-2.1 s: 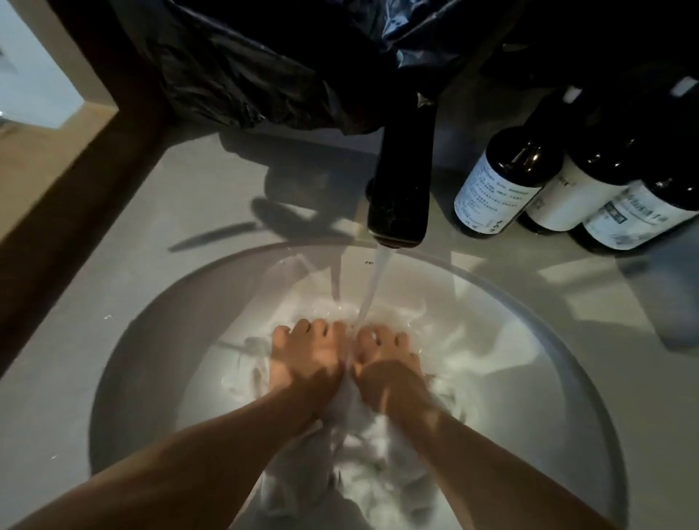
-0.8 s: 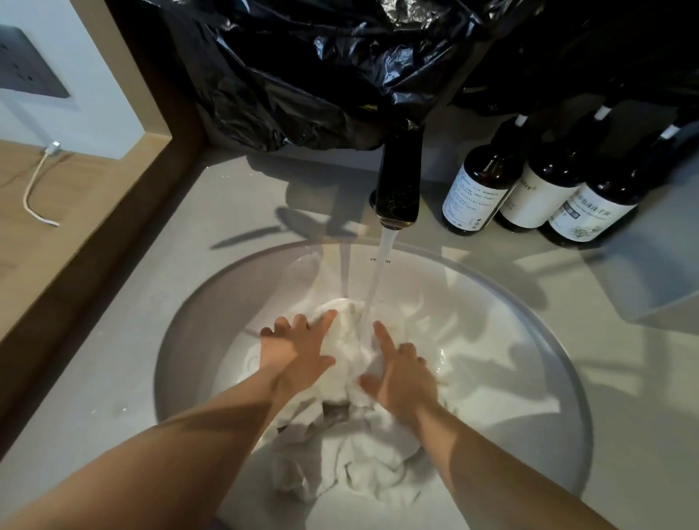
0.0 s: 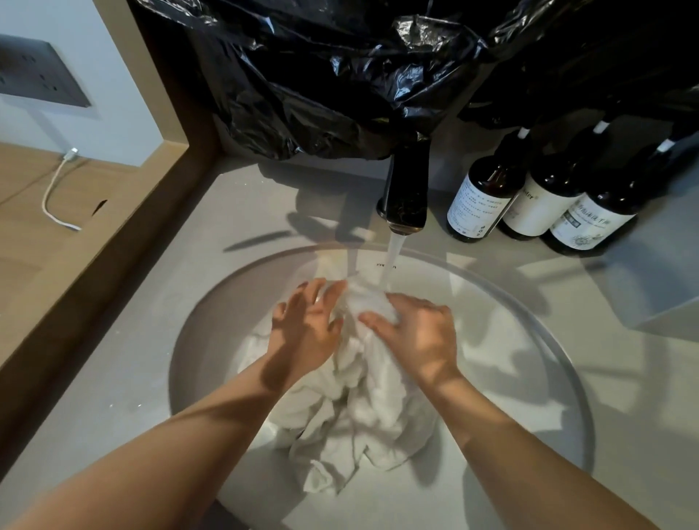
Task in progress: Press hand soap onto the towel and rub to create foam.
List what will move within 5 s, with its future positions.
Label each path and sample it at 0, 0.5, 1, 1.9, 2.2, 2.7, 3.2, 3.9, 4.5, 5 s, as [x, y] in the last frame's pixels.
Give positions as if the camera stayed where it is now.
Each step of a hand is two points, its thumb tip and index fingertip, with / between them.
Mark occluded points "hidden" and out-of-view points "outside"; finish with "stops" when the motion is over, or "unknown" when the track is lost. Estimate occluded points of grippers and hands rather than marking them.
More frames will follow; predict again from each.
white towel: [349, 393] [355, 397] [360, 379] [356, 386] [358, 394] [354, 390] [356, 392] [358, 392] [368, 387] [387, 384]
left hand: [343, 309]/[342, 276] [361, 331]/[355, 307] [348, 297]/[341, 294] [354, 343]/[355, 307] [351, 325]/[352, 320] [351, 354]/[353, 324] [366, 322]/[353, 317] [350, 358]/[355, 336] [360, 322]/[361, 314] [347, 252]/[343, 205]
right hand: [361, 303]/[379, 292] [385, 344]/[393, 323] [408, 301]/[424, 308] [369, 364]/[381, 327] [392, 317]/[394, 343] [356, 354]/[372, 317] [368, 325]/[377, 325] [372, 361]/[378, 324] [404, 311]/[396, 303] [439, 248]/[459, 224]

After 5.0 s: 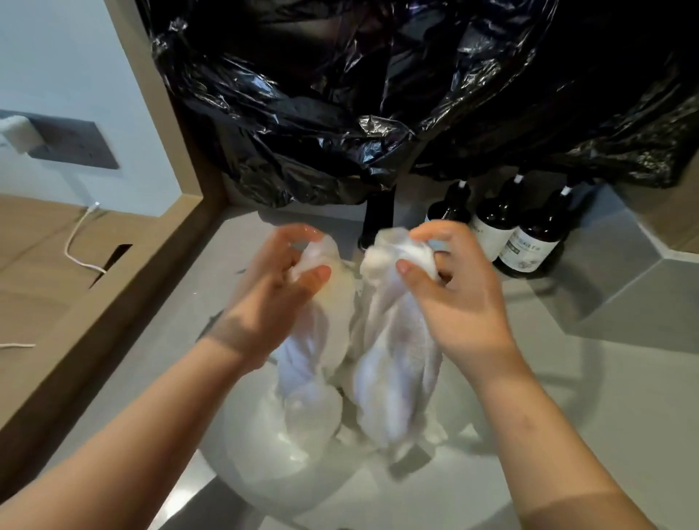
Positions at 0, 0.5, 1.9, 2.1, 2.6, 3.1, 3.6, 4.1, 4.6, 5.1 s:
white towel: [360, 350] [353, 410] [359, 398] [354, 402] [363, 401] [369, 392] [361, 388] [384, 372] [361, 433] [374, 395]
left hand: [331, 265]/[327, 232] [349, 362]/[339, 328] [348, 317]/[355, 298] [339, 343]/[343, 331] [362, 370]/[370, 358] [369, 338]/[355, 349] [366, 305]/[363, 320] [404, 241]/[387, 245] [345, 375]/[335, 386] [328, 318]/[329, 330]
right hand: [395, 261]/[403, 241] [350, 370]/[368, 330] [380, 348]/[371, 354] [362, 397]/[362, 377] [384, 377]/[377, 386] [394, 330]/[401, 337] [376, 346]/[363, 338] [456, 244]/[436, 246] [401, 385]/[405, 372] [442, 299]/[434, 294]

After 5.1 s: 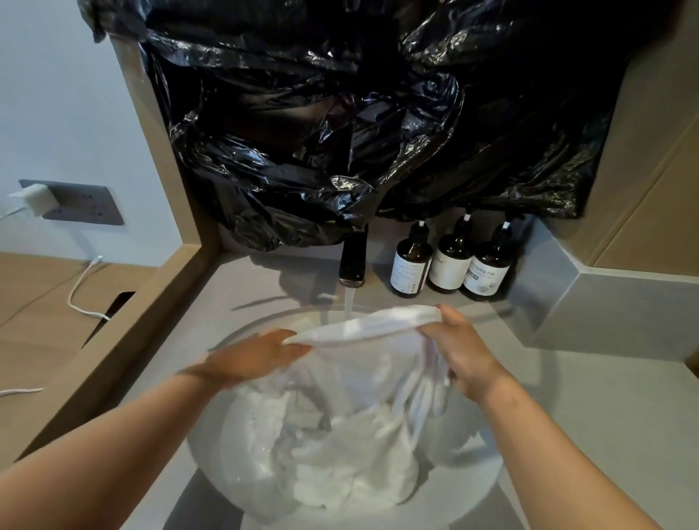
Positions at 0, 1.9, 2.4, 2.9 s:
white towel: [355, 404] [332, 401] [333, 412] [337, 416]
right hand: [409, 318]/[403, 315] [326, 312]/[331, 313] [332, 314]/[336, 325] [342, 316]/[344, 327]

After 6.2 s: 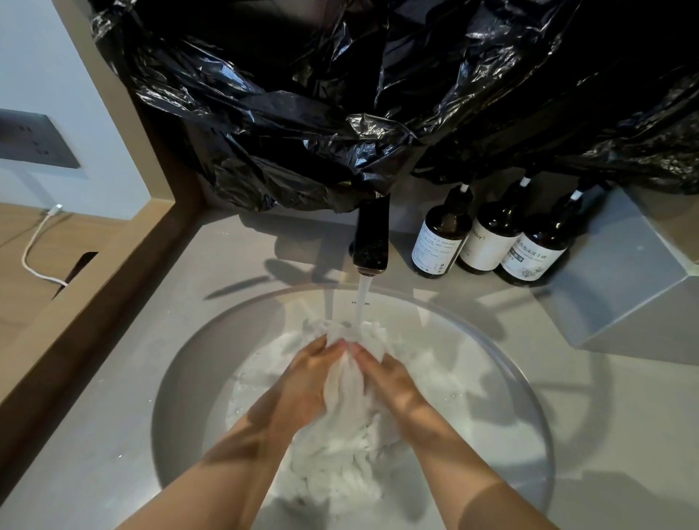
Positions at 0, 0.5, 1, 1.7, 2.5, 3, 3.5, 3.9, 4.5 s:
white towel: [344, 421] [340, 420] [353, 409] [342, 424] [337, 423] [343, 394] [353, 412] [352, 401] [339, 396]
right hand: [348, 343]/[348, 350] [341, 303]/[337, 320] [369, 299]/[366, 319] [347, 309]/[352, 321] [338, 312]/[333, 331] [331, 345]/[342, 332] [357, 302]/[351, 319] [349, 297]/[355, 322] [435, 147]/[447, 188]

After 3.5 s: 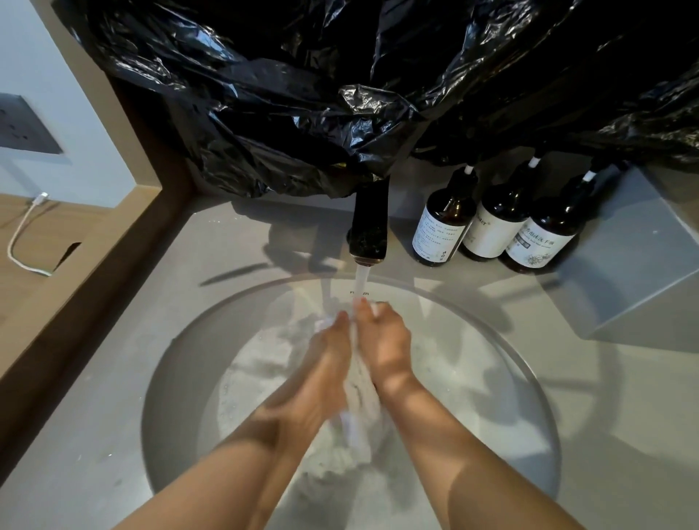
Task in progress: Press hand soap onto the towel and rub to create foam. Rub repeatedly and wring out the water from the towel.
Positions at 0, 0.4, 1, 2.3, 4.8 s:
white towel: [352, 404] [350, 394] [337, 388] [358, 394] [344, 404]
black faucet handle: hidden hidden [424, 143] [414, 175] [414, 175]
left hand: [344, 305]/[362, 316] [340, 292]/[363, 307] [370, 320]/[356, 322] [414, 356]/[428, 365] [376, 354]/[395, 370]
right hand: [355, 291]/[349, 309] [346, 286]/[353, 312] [437, 123]/[450, 168] [418, 346]/[429, 366] [393, 336]/[396, 353]

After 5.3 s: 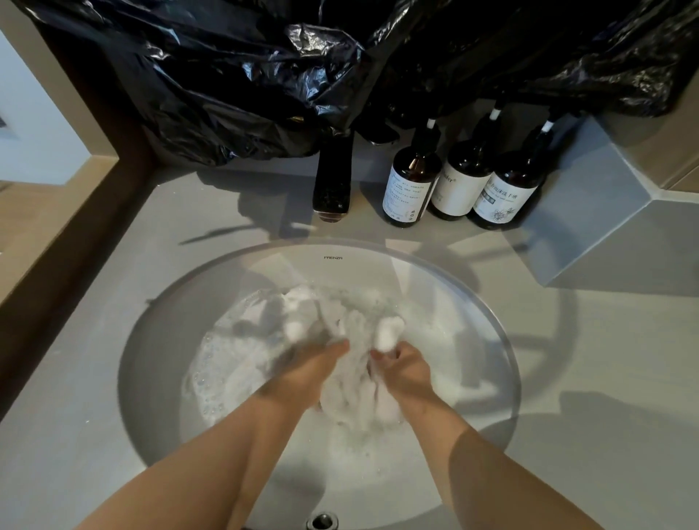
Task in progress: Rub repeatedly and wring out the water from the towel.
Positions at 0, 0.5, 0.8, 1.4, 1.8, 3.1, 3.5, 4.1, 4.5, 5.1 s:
white towel: [333, 366] [307, 387] [313, 392] [317, 389] [309, 397] [347, 365] [360, 330] [330, 358] [356, 351] [458, 290]
left hand: [355, 333]/[350, 346] [322, 288]/[339, 296] [320, 295]/[334, 313] [327, 293]/[346, 308] [320, 288]/[345, 286] [349, 299]/[329, 273] [336, 284]/[348, 269] [321, 334]/[303, 313] [331, 341]/[341, 312] [459, 225]/[466, 173]
right hand: [377, 344]/[382, 349] [315, 295]/[312, 333] [332, 298]/[322, 333] [336, 291]/[327, 332] [325, 302]/[320, 338] [372, 293]/[377, 298] [428, 237]/[429, 240] [375, 361]/[376, 367] [401, 309]/[403, 300] [577, 153]/[624, 63]

